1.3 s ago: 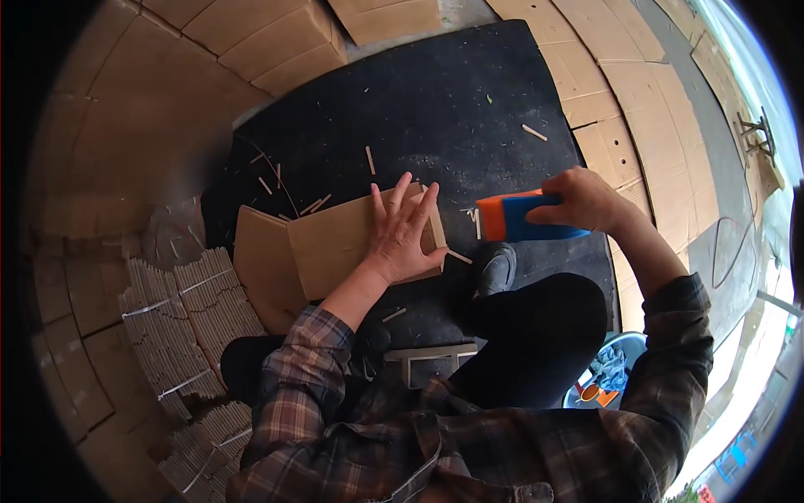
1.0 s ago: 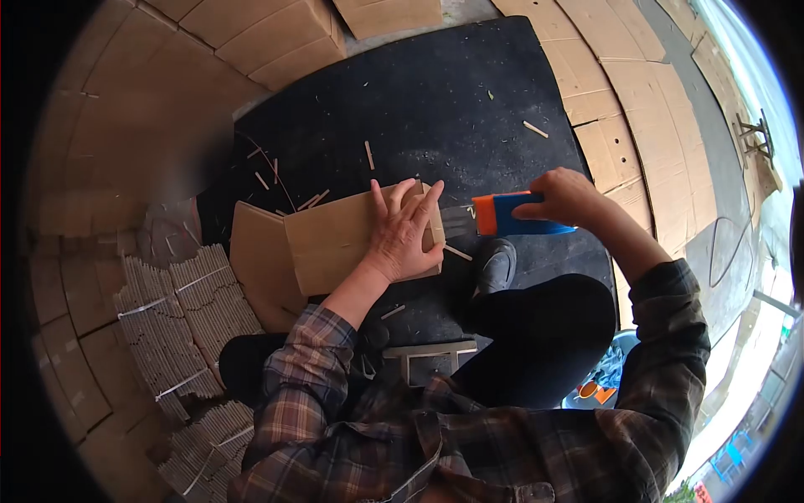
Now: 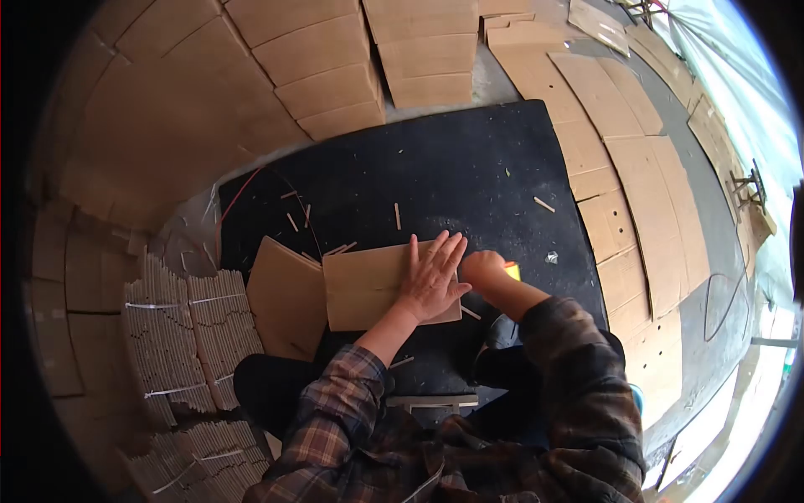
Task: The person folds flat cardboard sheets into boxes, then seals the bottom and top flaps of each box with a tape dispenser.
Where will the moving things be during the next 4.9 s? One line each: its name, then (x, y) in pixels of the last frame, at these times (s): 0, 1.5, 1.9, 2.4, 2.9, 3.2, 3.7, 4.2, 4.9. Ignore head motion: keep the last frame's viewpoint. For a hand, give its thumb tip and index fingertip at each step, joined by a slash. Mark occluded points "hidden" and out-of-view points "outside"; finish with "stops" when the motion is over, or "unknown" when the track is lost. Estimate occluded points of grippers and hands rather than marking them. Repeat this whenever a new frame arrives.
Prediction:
blue and orange tape dispenser: (502, 272) (568, 232) outside outside (594, 113) (584, 116) (571, 128) (567, 163) (460, 267)
brown cardboard box: (389, 284) (448, 168) hidden hidden hidden hidden hidden hidden hidden
left hand: (468, 283)/(463, 238) (403, 266)/(349, 215) unknown
right hand: (466, 275)/(470, 269) (559, 223)/(564, 204) unknown

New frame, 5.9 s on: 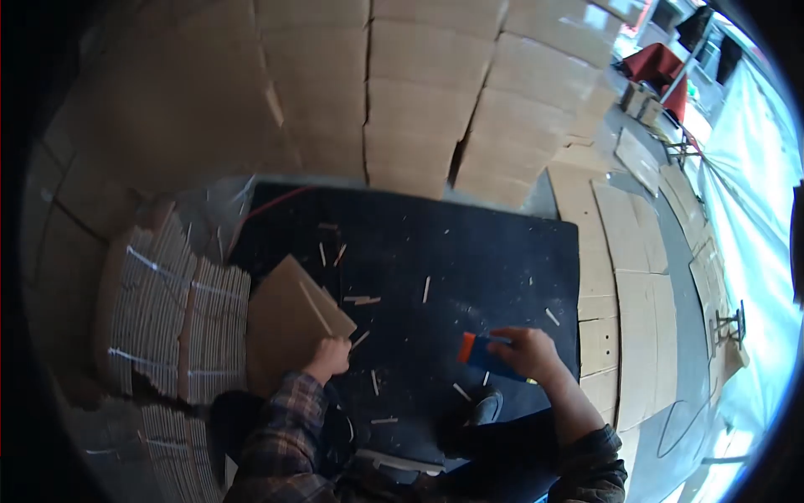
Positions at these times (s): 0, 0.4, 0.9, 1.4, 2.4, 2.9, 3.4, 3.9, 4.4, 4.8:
blue and orange tape dispenser: (492, 357) (513, 377) (530, 369) (503, 376) (475, 384) (460, 376) (475, 381) (507, 391) stops
foldable brown cardboard box: (294, 321) (303, 322) (476, 311) (442, 383) (438, 371) (429, 374) (424, 380) (430, 366) (425, 366) (423, 364)
left hand: (343, 359)/(344, 349) (367, 346)/(359, 335) (471, 403)/(467, 401) (426, 499)/(436, 485) (437, 400)/(425, 361) (419, 390)/(406, 366) (391, 378)/(387, 378) (387, 328)/(383, 327) (437, 400)/(426, 402) (444, 381)/(443, 360)
right hand: (492, 348)/(495, 331) (509, 369)/(502, 356) (528, 356)/(528, 351) (494, 357)/(500, 357) (446, 360)/(475, 366) (424, 348)/(454, 359) (452, 362)/(461, 357) (469, 375)/(473, 372) (469, 375)/(472, 370) (461, 372)/(471, 371)

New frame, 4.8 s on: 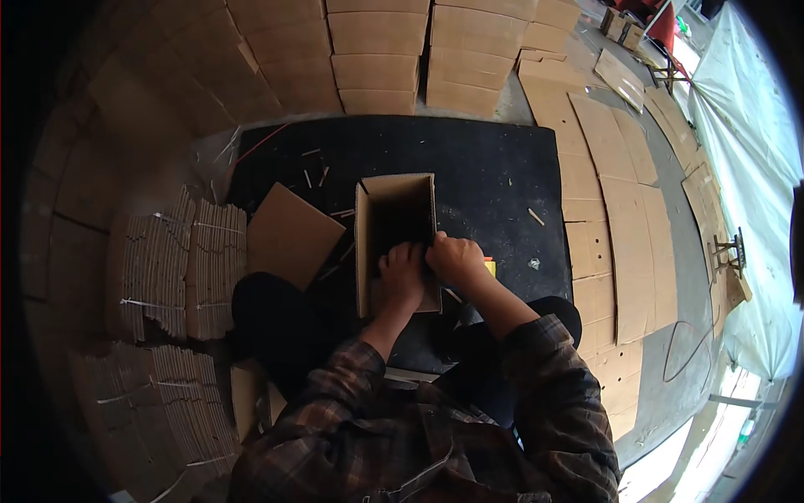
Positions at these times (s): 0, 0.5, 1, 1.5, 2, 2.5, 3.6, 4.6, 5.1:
blue and orange tape dispenser: (477, 270) (483, 271) (479, 271) (461, 263) (454, 270) (454, 271) (471, 220) (386, 182) (386, 200)
left hand: (422, 265)/(419, 244) (415, 228)/(408, 200) (428, 226)/(414, 204) (415, 220)/(415, 224) (370, 250)/(354, 226) (411, 255)/(392, 231) (417, 284)/(384, 231) (446, 295)/(429, 246) (449, 292)/(436, 248)
right hand: (434, 250)/(444, 249) (439, 252)/(448, 248) (434, 255)/(441, 253) (421, 250)/(444, 239) (420, 250)/(444, 242) (421, 249)/(444, 239) (472, 199)/(477, 198) (378, 187)/(384, 164) (364, 200)/(380, 185)

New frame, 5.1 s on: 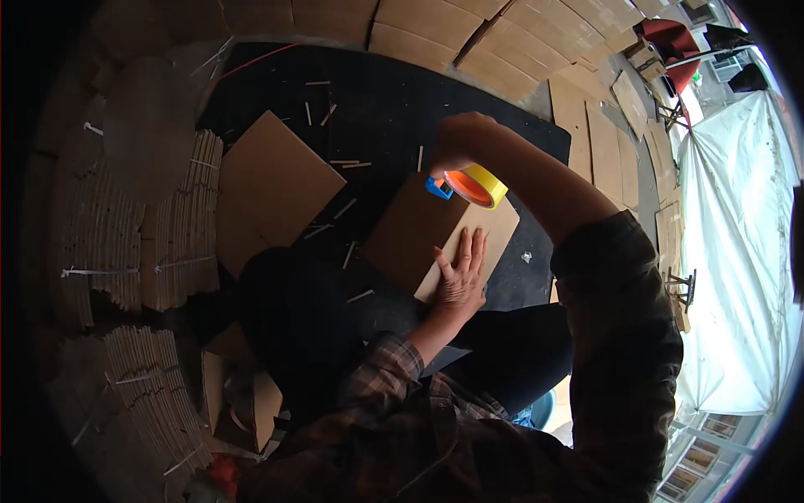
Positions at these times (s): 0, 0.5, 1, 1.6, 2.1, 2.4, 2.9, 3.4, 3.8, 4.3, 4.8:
blue and orange tape dispenser: (462, 182) (477, 192) (497, 205) (539, 262) (497, 234) (474, 236) (546, 234) (517, 264) (507, 258) (495, 257) (490, 258)
foldable brown cardboard box: (443, 239) (442, 238) (423, 223) (432, 223) (428, 222) (428, 217) (450, 216) stops
left hand: (480, 286)/(482, 240) (477, 287)/(476, 232) (446, 272)/(442, 213) (446, 270)/(451, 218) (445, 270)/(446, 216) (446, 265)/(446, 211) (469, 239)/(457, 211) (475, 226)/(487, 240) (454, 221)/(471, 238) (447, 220)/(463, 237) (434, 222)/(452, 235)
right hand: (439, 176)/(453, 159) (455, 189)/(464, 173) (510, 231)/(503, 188) (543, 289)/(545, 255) (502, 253)/(493, 225) (479, 244)/(472, 233) (549, 254)/(555, 224) (529, 282)/(527, 261) (517, 265)/(519, 257) (505, 263)/(512, 255) (500, 266)/(505, 254)

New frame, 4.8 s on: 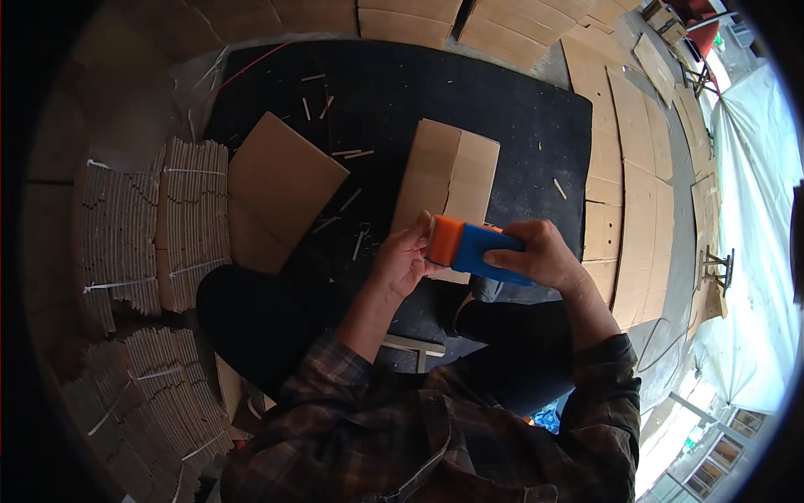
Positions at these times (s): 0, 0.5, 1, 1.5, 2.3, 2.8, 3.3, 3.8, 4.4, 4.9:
blue and orange tape dispenser: (477, 249) (470, 250) (463, 249) (453, 250) (472, 240) (473, 241) (471, 239) (474, 240) (476, 240) (561, 267)
left hand: (413, 212)/(437, 224) (412, 216)/(428, 229) (402, 220)/(420, 228) (397, 220)/(411, 228) (362, 205)/(366, 213) (378, 214)/(392, 210) (373, 232)/(390, 229) (378, 228)/(374, 209) (434, 257)/(416, 212) (433, 255)/(421, 211)
right hand: (487, 260)/(498, 244) (479, 261)/(491, 246) (472, 258)/(486, 245) (460, 259)/(478, 248) (468, 242)/(490, 235) (469, 240)/(489, 232) (468, 240)/(490, 233) (470, 238)/(488, 230) (471, 240)/(489, 236) (565, 269)/(571, 264)

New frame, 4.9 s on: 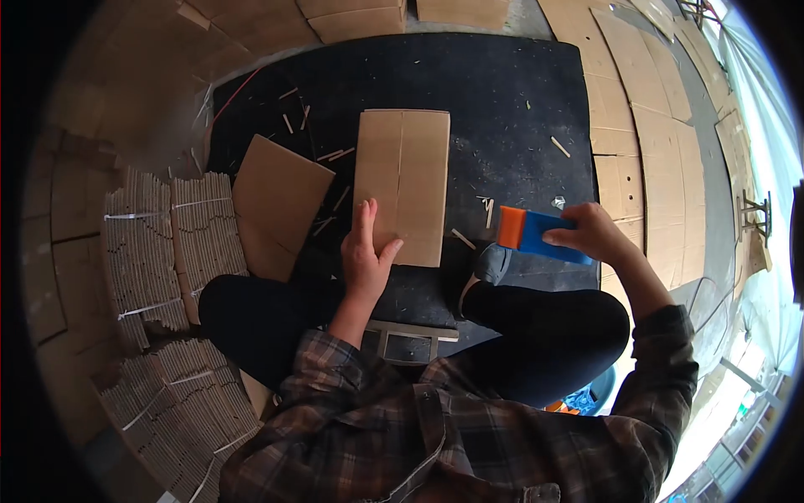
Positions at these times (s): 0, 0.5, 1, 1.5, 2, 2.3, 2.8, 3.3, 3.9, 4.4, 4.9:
blue and orange tape dispenser: (543, 235) (483, 220) (488, 221) (500, 157) (463, 65) (476, 117) (504, 210) (465, 217) (413, 229) (382, 213) (377, 208)
left hand: (397, 241)/(367, 200) (397, 242)/(371, 201) (388, 234)/(352, 199) (373, 145)/(373, 135) (337, 246)/(361, 256) (340, 237)/(355, 234) (335, 187)/(331, 183) (334, 198)/(364, 187) (364, 208)/(384, 206) (285, 200)/(290, 205) (287, 197)/(293, 200)
right hand: (544, 237)/(558, 230) (472, 223)/(495, 212) (449, 216)/(451, 216) (456, 153)/(464, 153) (449, 74)/(471, 72) (457, 131)/(471, 129) (493, 207)/(515, 204) (482, 222)/(495, 217) (413, 228)/(441, 219) (373, 210)/(411, 201) (364, 206)/(401, 195)

